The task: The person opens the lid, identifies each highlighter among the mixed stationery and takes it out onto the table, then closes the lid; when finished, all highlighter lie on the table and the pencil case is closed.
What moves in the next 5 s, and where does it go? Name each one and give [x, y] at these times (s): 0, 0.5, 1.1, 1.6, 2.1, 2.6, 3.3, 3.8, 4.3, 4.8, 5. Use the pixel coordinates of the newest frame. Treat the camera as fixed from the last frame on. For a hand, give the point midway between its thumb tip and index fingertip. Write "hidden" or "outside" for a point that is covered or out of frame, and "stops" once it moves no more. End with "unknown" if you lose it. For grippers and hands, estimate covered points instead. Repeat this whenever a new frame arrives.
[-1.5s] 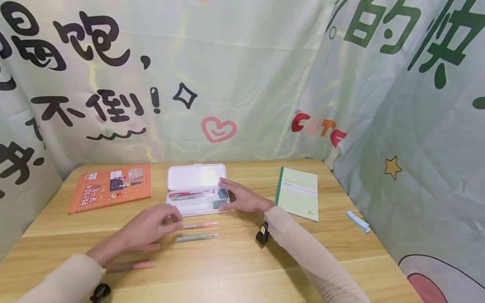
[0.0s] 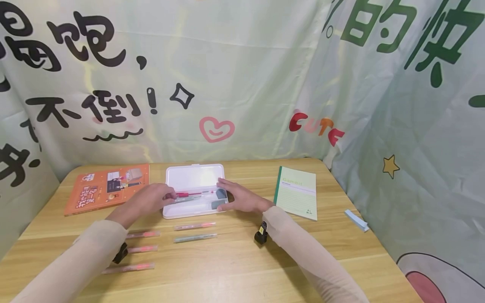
grey highlighter: [189, 198] [190, 198] [190, 229] [194, 251] stops
left hand: [178, 203] [178, 206] [177, 237] [184, 255] [186, 258] [186, 258] [176, 201] [178, 194] [177, 194] [177, 192] [175, 186]

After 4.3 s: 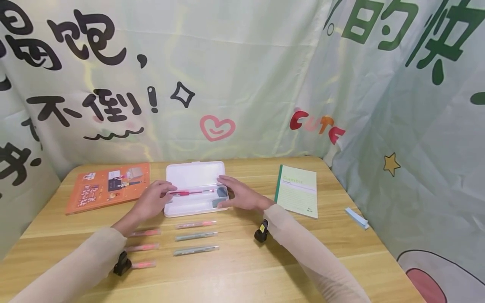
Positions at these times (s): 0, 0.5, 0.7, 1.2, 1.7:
left hand: [178, 192] [178, 191] [176, 185] [164, 175] [164, 179]
right hand: [220, 191] [228, 175] stops

